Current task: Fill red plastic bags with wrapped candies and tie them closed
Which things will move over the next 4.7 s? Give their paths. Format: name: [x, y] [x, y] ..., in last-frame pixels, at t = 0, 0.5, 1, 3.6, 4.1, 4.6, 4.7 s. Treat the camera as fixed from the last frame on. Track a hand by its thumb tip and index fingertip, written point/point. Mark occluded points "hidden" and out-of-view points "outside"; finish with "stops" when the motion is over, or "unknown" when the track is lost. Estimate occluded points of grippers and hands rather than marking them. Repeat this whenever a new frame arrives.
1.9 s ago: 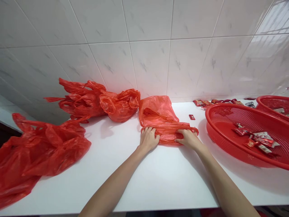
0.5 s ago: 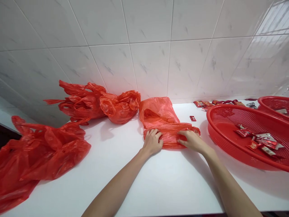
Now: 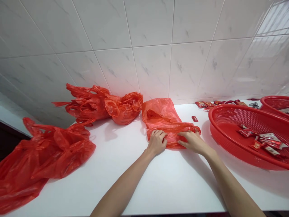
handful of wrapped candies: [263, 140] [263, 140] [263, 140] hidden [232, 113] [174, 133] [174, 133]
left hand: [164, 138]/[168, 136] [164, 138]/[168, 137] [164, 138]/[168, 137] [164, 138]/[168, 138] [164, 138]/[168, 138] [164, 137]/[167, 129] [164, 138]/[167, 130]

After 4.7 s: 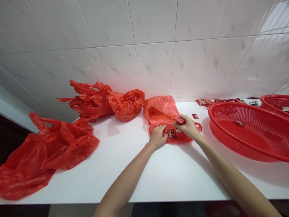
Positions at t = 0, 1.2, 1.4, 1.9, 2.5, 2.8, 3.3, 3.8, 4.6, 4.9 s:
white candy packet with red characters: [171, 133] [171, 133] [171, 133] [171, 132] [171, 125] [170, 125] [165, 121] [166, 122] [172, 125] [172, 124]
left hand: [165, 134]/[168, 126] [166, 135]/[168, 122] [166, 135]/[168, 122] [171, 133]/[169, 124] [168, 127]/[168, 128] [167, 126]/[164, 126] [161, 123]/[159, 125] [161, 123]/[160, 125] [167, 126]/[167, 128] [165, 124]/[164, 128]
right hand: [172, 122]/[178, 123] [175, 119]/[180, 121] [178, 115]/[183, 118] [174, 119]/[179, 121] [174, 121]/[174, 121] [175, 120]/[176, 121] [174, 126]/[174, 121] [170, 131]/[171, 124] [176, 124]/[177, 125] [177, 123]/[179, 125]

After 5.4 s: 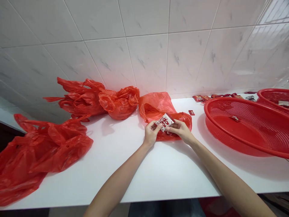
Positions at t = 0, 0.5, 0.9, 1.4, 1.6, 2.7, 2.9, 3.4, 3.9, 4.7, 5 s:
white candy packet with red characters: [165, 122] [165, 128] [163, 125] [166, 126] [166, 127] [167, 128] [166, 130] [163, 125] [159, 124] stops
left hand: [163, 124]/[162, 124] [166, 126]/[164, 124] [163, 124]/[160, 125] [166, 127]/[163, 123] [166, 127]/[162, 123] [162, 130]/[165, 124] [165, 132]/[167, 128] [160, 129]/[164, 123] [166, 137]/[171, 137] [167, 136]/[170, 138] [167, 136]/[169, 139]
right hand: [166, 128]/[165, 125] [166, 128]/[166, 128] [168, 127]/[169, 126] [170, 124]/[173, 127] [169, 124]/[175, 129] [176, 124]/[172, 120] [178, 126]/[174, 122] [175, 128]/[174, 129] [173, 129]/[170, 122] [172, 130]/[171, 128] [171, 131]/[171, 126]

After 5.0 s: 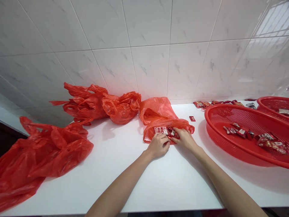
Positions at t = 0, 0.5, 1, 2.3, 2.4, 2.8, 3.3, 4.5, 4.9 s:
left hand: [168, 142]/[170, 145] [168, 142]/[171, 145] [168, 142]/[171, 144] [166, 137]/[170, 135] [166, 138]/[170, 136] [166, 133]/[166, 129] [168, 133]/[166, 130] [169, 133]/[169, 134] [167, 133]/[168, 133]
right hand: [172, 137]/[172, 132] [171, 137]/[173, 134] [171, 138]/[175, 134] [171, 133]/[170, 128] [170, 133]/[169, 131] [173, 127]/[174, 130] stops

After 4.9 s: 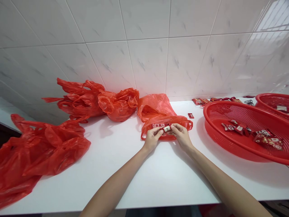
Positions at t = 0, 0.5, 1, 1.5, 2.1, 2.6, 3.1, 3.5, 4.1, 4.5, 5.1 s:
small red candy with white label: [167, 128] [174, 128] stops
left hand: [166, 130]/[166, 130] [161, 132]/[164, 127] [155, 132]/[154, 121] [156, 132]/[159, 130] [157, 134]/[159, 129] [157, 133]/[160, 129] [162, 137]/[168, 136] [164, 140]/[169, 139] [165, 139]/[169, 139] [165, 139]/[169, 139] [162, 136]/[167, 135]
right hand: [170, 125]/[169, 127] [173, 123]/[176, 126] [178, 124]/[176, 124] [180, 123]/[178, 123] [183, 122]/[180, 122] stops

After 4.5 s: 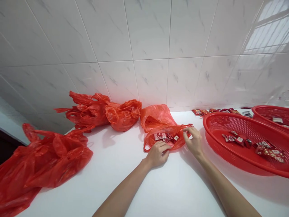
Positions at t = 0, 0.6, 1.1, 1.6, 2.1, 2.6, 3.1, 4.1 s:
left hand: [167, 150]/[172, 149] [165, 146]/[169, 145] [143, 132]/[145, 132] [145, 131]/[145, 138] [144, 131]/[144, 138] [144, 132]/[146, 138] stops
right hand: [185, 131]/[182, 132] [185, 131]/[182, 132] [187, 130]/[184, 131] [182, 133]/[179, 133] [160, 154]/[160, 158] [164, 153]/[162, 158] [171, 138]/[171, 140] [190, 130]/[189, 126]

